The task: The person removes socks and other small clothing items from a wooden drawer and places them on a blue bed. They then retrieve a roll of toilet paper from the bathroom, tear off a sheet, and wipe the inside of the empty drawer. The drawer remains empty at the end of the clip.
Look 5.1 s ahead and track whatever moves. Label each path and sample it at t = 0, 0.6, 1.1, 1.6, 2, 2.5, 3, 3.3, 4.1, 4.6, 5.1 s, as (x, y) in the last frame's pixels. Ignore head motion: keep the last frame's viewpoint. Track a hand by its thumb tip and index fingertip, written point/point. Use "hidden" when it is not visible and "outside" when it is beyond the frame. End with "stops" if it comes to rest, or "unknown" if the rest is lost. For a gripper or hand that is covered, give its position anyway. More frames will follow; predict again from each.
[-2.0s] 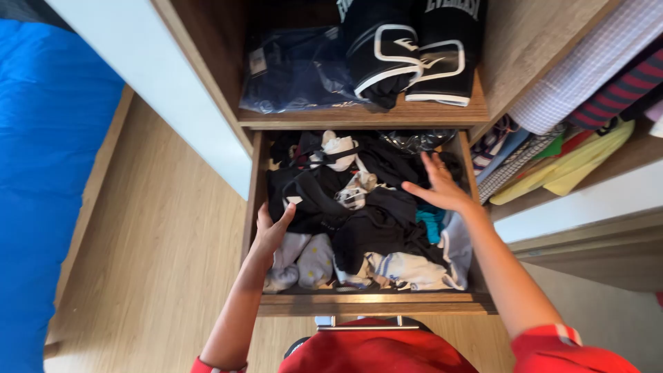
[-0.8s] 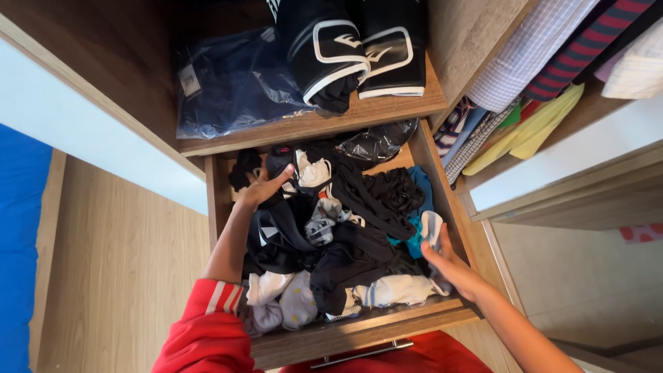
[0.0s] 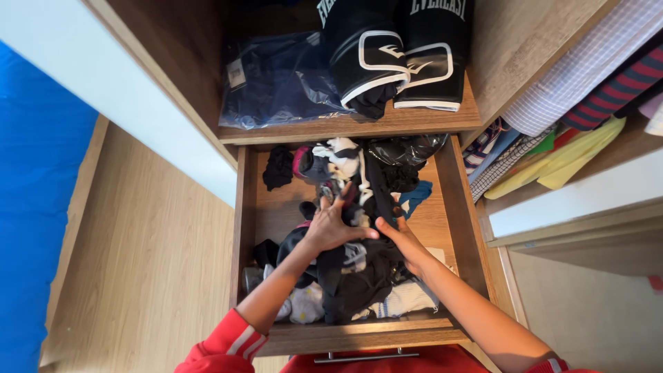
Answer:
bundle of mixed socks and underwear: (347, 212) (347, 217) (347, 222) (351, 219) (350, 222) (308, 234) outside outside outside outside outside
left hand: (378, 238)/(348, 181) (403, 262)/(359, 192) (361, 282)/(347, 201) (390, 289)/(359, 194) (410, 280)/(364, 172) (370, 321)/(306, 195) outside outside outside outside outside
right hand: (379, 217)/(396, 208) (381, 218)/(397, 203) (379, 231)/(389, 216) (369, 245)/(381, 201) (370, 228)/(393, 175) (338, 260)/(350, 178) outside outside outside outside outside

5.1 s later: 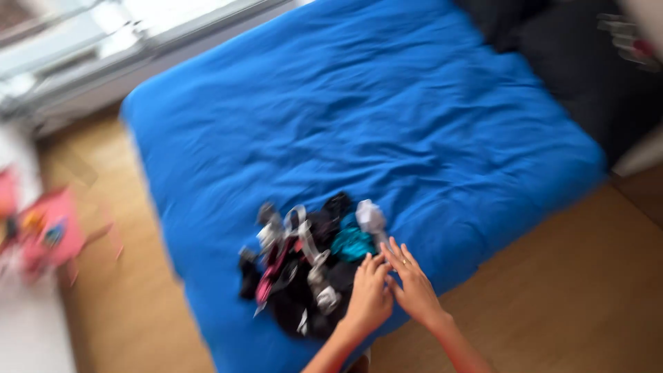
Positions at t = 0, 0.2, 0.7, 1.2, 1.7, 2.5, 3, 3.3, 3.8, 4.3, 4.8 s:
left hand: (384, 292)/(393, 266) (455, 307)/(471, 276) outside unknown
right hand: (389, 277)/(381, 245) (466, 305)/(472, 272) outside unknown

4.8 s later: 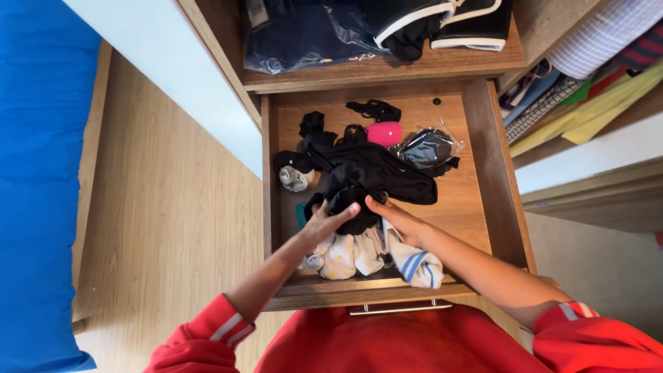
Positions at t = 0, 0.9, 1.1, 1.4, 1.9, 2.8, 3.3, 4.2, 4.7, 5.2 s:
bundle of black cloth and white socks: (363, 228) (348, 181) (267, 187) (148, 217) (17, 220) outside outside stops
teal swim cap: (301, 213) (175, 268) (132, 286) (50, 322) (243, 218) (243, 218) (243, 218) (243, 218) (243, 218) (250, 220)
left hand: (356, 213)/(332, 200) (328, 216)/(282, 155) (176, 250)/(139, 188) outside outside outside outside (131, 213)/(136, 211) (211, 222)/(214, 221) (236, 222)/(234, 217)
right hand: (352, 194)/(367, 195) (313, 182)/(326, 192) (123, 217)/(150, 226) outside outside outside outside (172, 226)/(189, 219) (233, 230)/(244, 233) (258, 232)/(261, 241)

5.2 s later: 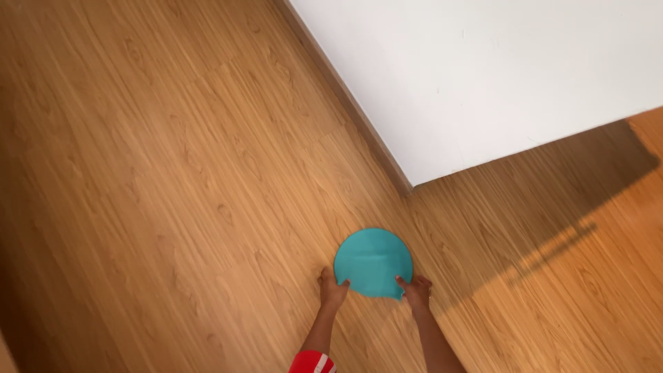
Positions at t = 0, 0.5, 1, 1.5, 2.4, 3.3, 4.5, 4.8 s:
left hand: (348, 278)/(334, 271) (369, 268)/(368, 281) unknown
right hand: (396, 276)/(414, 289) (413, 276)/(399, 268) unknown

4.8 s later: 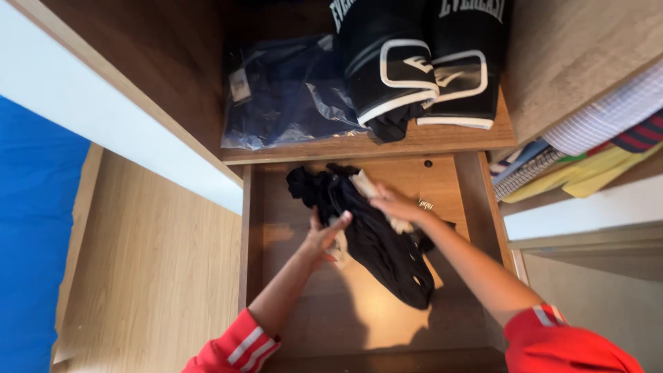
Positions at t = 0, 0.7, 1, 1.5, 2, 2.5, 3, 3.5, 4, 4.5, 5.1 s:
bundle of black garments, pink sock and plastic packet: (373, 228) (361, 268) (341, 281) (325, 279) (324, 236) (302, 286) outside outside outside outside outside
left hand: (351, 211)/(314, 209) (343, 247)/(332, 246) (320, 275)/(308, 272) (305, 278)/(294, 271) (322, 218)/(314, 190) (274, 276)/(277, 259) outside outside outside outside outside
right hand: (371, 201)/(373, 194) (406, 220)/(405, 197) (398, 294)/(394, 234) (373, 257)/(352, 213) (370, 240)/(365, 207) (343, 285)/(342, 241) outside/(11, 368) outside outside outside outside

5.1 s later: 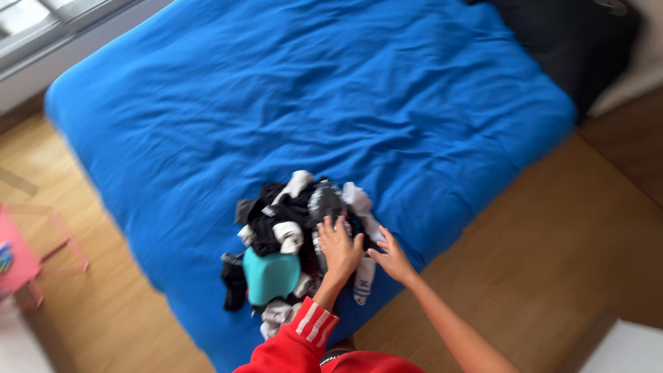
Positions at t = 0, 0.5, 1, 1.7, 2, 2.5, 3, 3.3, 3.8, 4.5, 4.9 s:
left hand: (361, 237)/(341, 218) outside outside outside outside outside outside outside outside unknown
right hand: (368, 251)/(380, 228) outside outside outside outside outside outside outside outside unknown

